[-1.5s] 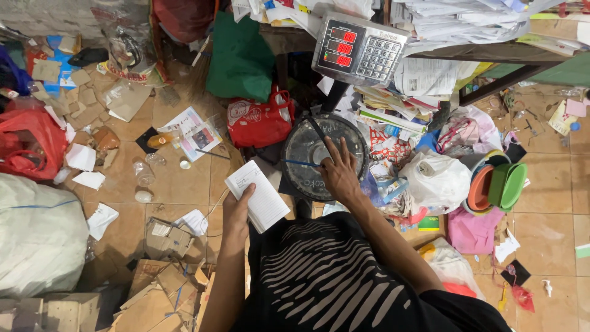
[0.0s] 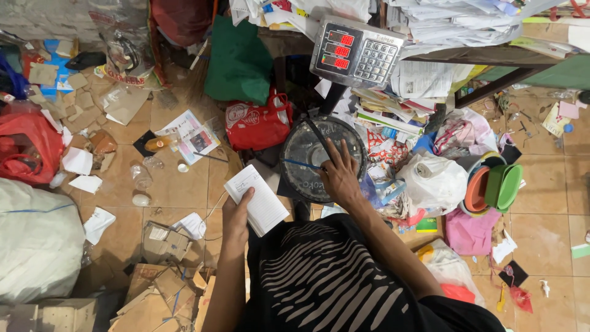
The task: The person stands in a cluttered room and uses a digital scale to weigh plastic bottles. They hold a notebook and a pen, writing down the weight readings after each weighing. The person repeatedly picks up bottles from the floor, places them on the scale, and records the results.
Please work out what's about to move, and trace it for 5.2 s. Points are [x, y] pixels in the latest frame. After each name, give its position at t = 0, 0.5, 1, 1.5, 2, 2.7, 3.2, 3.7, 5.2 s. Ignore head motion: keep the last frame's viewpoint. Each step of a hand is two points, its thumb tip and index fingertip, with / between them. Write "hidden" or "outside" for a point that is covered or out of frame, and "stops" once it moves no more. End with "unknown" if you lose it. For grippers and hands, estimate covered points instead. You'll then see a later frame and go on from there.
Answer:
small white notebook: [256, 200] [256, 202] [256, 201] [256, 201] [256, 201] [255, 201] [254, 200] [251, 198] [196, 201]
blue pencil: [303, 164] [302, 167] [303, 167] [303, 166] [303, 167] [307, 173] [301, 172] [297, 171] [289, 212]
left hand: [251, 190]/[248, 184] [252, 192]/[250, 185] [251, 190]/[249, 184] [251, 190]/[249, 184] [251, 190]/[249, 185] [249, 191]/[246, 184] [248, 190]/[246, 183] [247, 188]/[243, 180] [191, 191]/[194, 182]
right hand: [318, 173]/[323, 168] [318, 174]/[323, 170] [318, 174]/[322, 170] [318, 174]/[323, 171] [318, 174]/[322, 170] [325, 178]/[327, 176] [319, 177]/[322, 173] [317, 175]/[319, 163] [300, 221]/[302, 226]

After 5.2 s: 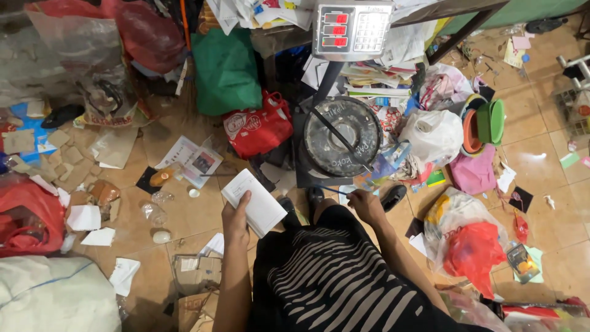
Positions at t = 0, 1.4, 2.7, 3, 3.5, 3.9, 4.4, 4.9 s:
small white notebook: [254, 203] [282, 178] [349, 158] [342, 168] [297, 219] [302, 225] [292, 229] [313, 209]
blue pencil: [336, 191] [365, 130] [404, 117] [395, 138] [383, 168] [413, 179] [413, 194] [410, 179]
left hand: [248, 194]/[244, 187] [276, 168]/[269, 163] [344, 147]/[336, 147] [338, 158]/[329, 159] [294, 210]/[287, 205] [300, 215]/[295, 210] [288, 221]/[282, 214] [309, 200]/[301, 195]
right hand: [350, 194]/[351, 200] [386, 135]/[384, 133] [414, 120]/[409, 127] [409, 147]/[405, 155] [397, 182]/[392, 187] [426, 201]/[420, 205] [436, 192]/[432, 196] [403, 179]/[398, 177]

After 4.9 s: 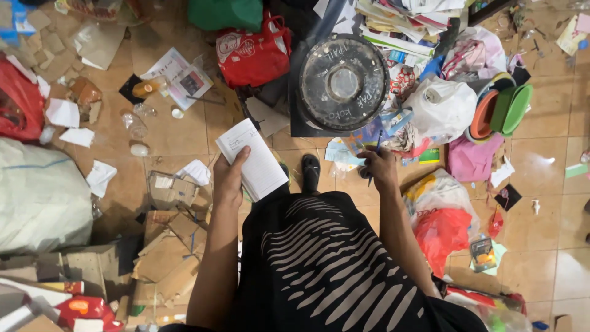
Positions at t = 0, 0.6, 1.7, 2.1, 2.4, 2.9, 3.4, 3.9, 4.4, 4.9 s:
small white notebook: [252, 160] [251, 178] [190, 129] [193, 119] [190, 109] [230, 96] [246, 90] [240, 87] [228, 89] [238, 94]
blue pencil: [376, 153] [379, 130] [332, 111] [333, 103] [334, 99] [334, 92] [334, 91] [334, 89] [324, 106] [343, 111]
left hand: [246, 150]/[244, 142] [245, 170]/[236, 161] [179, 119]/[180, 112] [182, 107]/[186, 99] [180, 96]/[182, 88] [222, 83]/[221, 78] [238, 76]/[236, 72] [232, 73]/[230, 68] [220, 75]/[221, 69] [232, 79]/[232, 73]
right hand: [369, 152]/[366, 147] [378, 140]/[374, 138] [335, 124]/[341, 124] [340, 109]/[344, 107] [332, 92]/[334, 93] [343, 101]/[345, 102] [330, 96]/[332, 100] [332, 96]/[332, 99] [329, 118]/[335, 120] [342, 121]/[345, 121]

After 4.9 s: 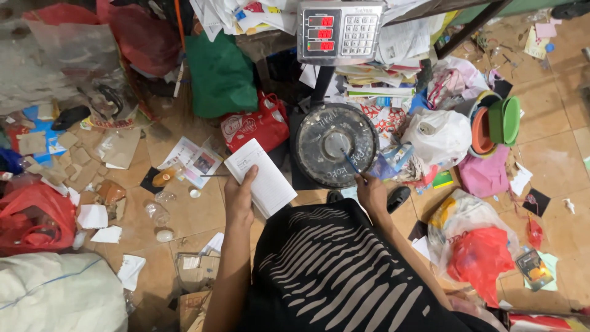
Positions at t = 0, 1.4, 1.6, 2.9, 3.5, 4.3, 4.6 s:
small white notebook: [260, 178] [279, 203] [276, 201] [287, 179] [322, 163] [353, 152] [332, 154]
blue pencil: [353, 165] [373, 56] [372, 55] [328, 182] [354, 178] [429, 162] [475, 133]
left hand: [254, 168]/[251, 161] [267, 197]/[261, 190] [264, 195]/[257, 189] [273, 178]/[275, 169] [307, 162]/[308, 149] [337, 145]/[331, 124] [316, 147]/[307, 127]
right hand: [355, 175]/[358, 174] [375, 71]/[374, 57] [374, 71]/[374, 59] [296, 175]/[295, 168] [317, 163]/[321, 157] [386, 135]/[389, 133] [439, 102]/[436, 104]

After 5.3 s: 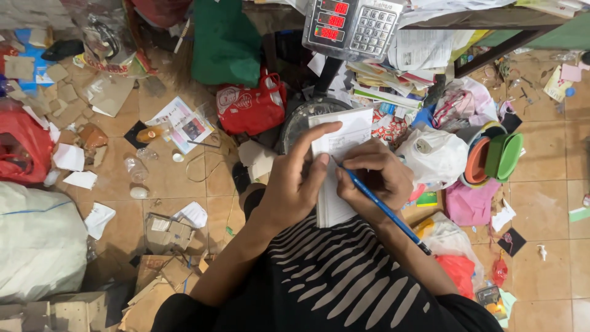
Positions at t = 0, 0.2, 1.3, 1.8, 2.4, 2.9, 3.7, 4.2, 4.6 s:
small white notebook: [339, 164] [348, 165] [359, 172] [349, 173] [347, 172] [349, 172] [348, 170] [349, 171] [344, 171]
blue pencil: [383, 207] [391, 209] [400, 218] [395, 217] [394, 216] [394, 216] [395, 215] [393, 216] [449, 186]
left hand: [325, 156]/[334, 123] [336, 162]/[347, 126] [346, 167]/[359, 127] [336, 167]/[348, 128] [334, 167]/[346, 127] [334, 167]/[346, 129] [334, 164]/[347, 126] [335, 165]/[347, 127] [322, 159]/[334, 123]
right hand: [339, 166]/[353, 161] [348, 168]/[361, 166] [357, 173]/[373, 174] [351, 175]/[364, 174] [348, 174]/[363, 175] [350, 171]/[364, 174] [352, 170]/[367, 174] [353, 167]/[367, 173] [440, 144]/[427, 135]

